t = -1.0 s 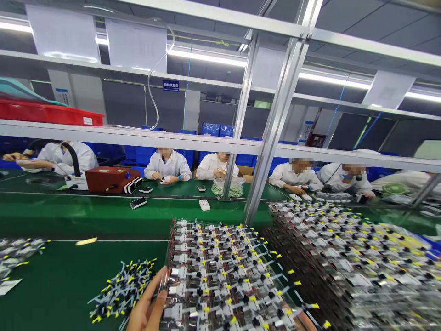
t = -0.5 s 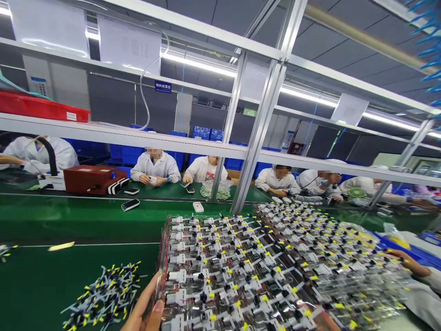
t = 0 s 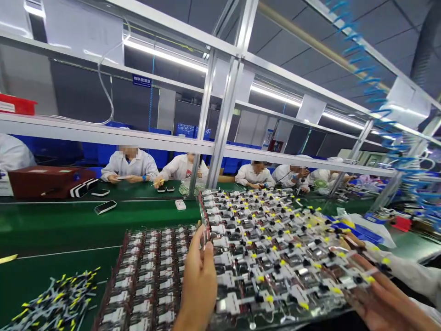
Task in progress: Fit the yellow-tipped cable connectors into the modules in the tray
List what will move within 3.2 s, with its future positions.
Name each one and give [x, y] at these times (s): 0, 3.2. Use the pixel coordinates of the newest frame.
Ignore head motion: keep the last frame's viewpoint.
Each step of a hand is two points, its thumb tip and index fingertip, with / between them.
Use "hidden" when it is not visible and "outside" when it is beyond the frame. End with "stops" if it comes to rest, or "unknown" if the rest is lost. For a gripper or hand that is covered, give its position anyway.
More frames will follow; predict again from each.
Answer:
clear tray of modules, fully fitted with yellow-tipped cables: [279, 250] [286, 217]
left hand: [207, 239]/[204, 226] [255, 217]/[241, 214]
right hand: [361, 275]/[349, 254] [348, 239]/[344, 238]

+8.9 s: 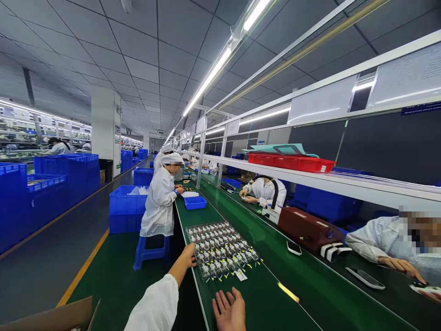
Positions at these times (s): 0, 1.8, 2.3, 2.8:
right hand: [233, 285]/[228, 287] [227, 254]/[223, 254] [227, 251]/[225, 250] [226, 261]/[232, 254]

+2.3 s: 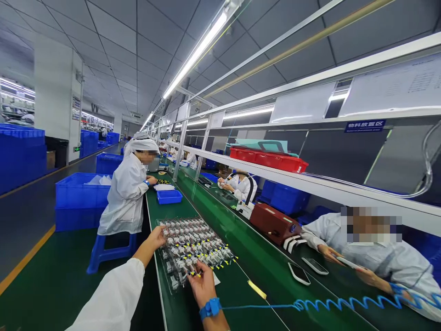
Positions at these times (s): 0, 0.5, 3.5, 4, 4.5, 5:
right hand: [199, 253]/[197, 252] [197, 266]/[204, 256] unknown

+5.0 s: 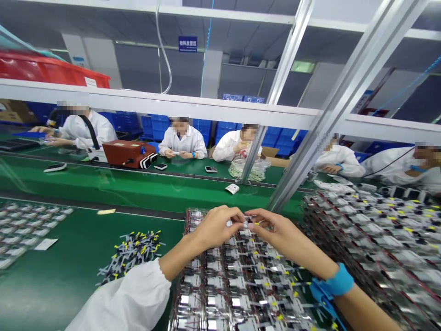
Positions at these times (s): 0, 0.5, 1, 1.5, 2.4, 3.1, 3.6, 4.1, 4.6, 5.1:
yellow-tipped cable connector: [248, 222] [244, 218] [243, 214] [241, 217] [255, 219] [246, 221] [236, 228] stops
left hand: [244, 226]/[245, 224] [240, 222]/[242, 221] [238, 215]/[238, 218] [237, 216]/[239, 215] [225, 233]/[232, 233] [226, 234]/[233, 234] [232, 237]/[235, 228] stops
right hand: [248, 223]/[244, 219] [246, 222]/[247, 222] [246, 212]/[243, 216] [242, 214]/[242, 221] [250, 221]/[248, 224] [243, 224]/[244, 227] [234, 229]/[236, 232] [231, 226]/[235, 231] stops

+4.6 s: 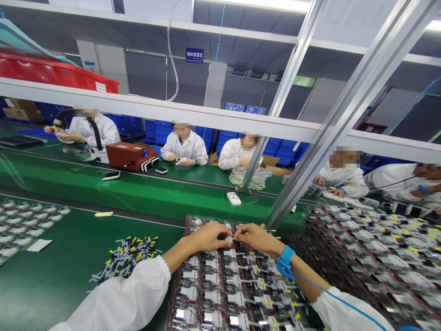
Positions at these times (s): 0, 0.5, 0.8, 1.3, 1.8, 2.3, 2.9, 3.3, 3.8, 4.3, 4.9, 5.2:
yellow-tipped cable connector: hidden hidden hidden hidden hidden hidden hidden hidden [141, 251] [141, 240] [141, 230] [213, 227]
left hand: [232, 247]/[234, 239] [232, 246]/[234, 240] [232, 246]/[234, 239] [231, 245]/[233, 239] [230, 247]/[234, 238] [232, 246]/[234, 240] [145, 245]/[148, 237] [141, 253]/[143, 254] [146, 250]/[145, 252] [146, 238]/[141, 239] [142, 230]/[142, 226] [211, 227]/[215, 227]
right hand: [232, 236]/[235, 240] [231, 235]/[235, 241] [232, 237]/[236, 243] [231, 238]/[236, 243] [248, 230]/[245, 232] [250, 236]/[246, 237] [291, 222]/[286, 226] [292, 236]/[287, 239] [291, 231]/[284, 237] [297, 228]/[290, 236] [306, 224]/[298, 234] [267, 232]/[259, 230]

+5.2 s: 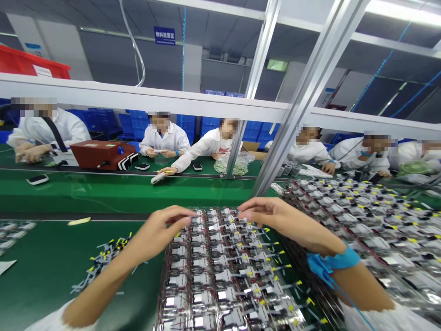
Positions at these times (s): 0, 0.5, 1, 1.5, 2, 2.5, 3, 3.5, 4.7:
yellow-tipped cable connector: [193, 217] [220, 209] [221, 207] [223, 203] [223, 212] [216, 216] [216, 217] [216, 217] hidden
left hand: [190, 218]/[196, 217] [224, 200]/[220, 200] [222, 199]/[214, 200] [217, 207]/[219, 206] [211, 221]/[217, 221] [215, 223]/[217, 216] [216, 224]/[216, 217] [216, 222]/[216, 218] [130, 233]/[136, 225]
right hand: [243, 214]/[237, 213] [226, 212]/[226, 204] [224, 209]/[224, 207] [228, 204]/[225, 203] [220, 210]/[223, 213] [215, 215]/[218, 217] [214, 216]/[218, 219] [214, 216]/[217, 217] [246, 194]/[243, 196]

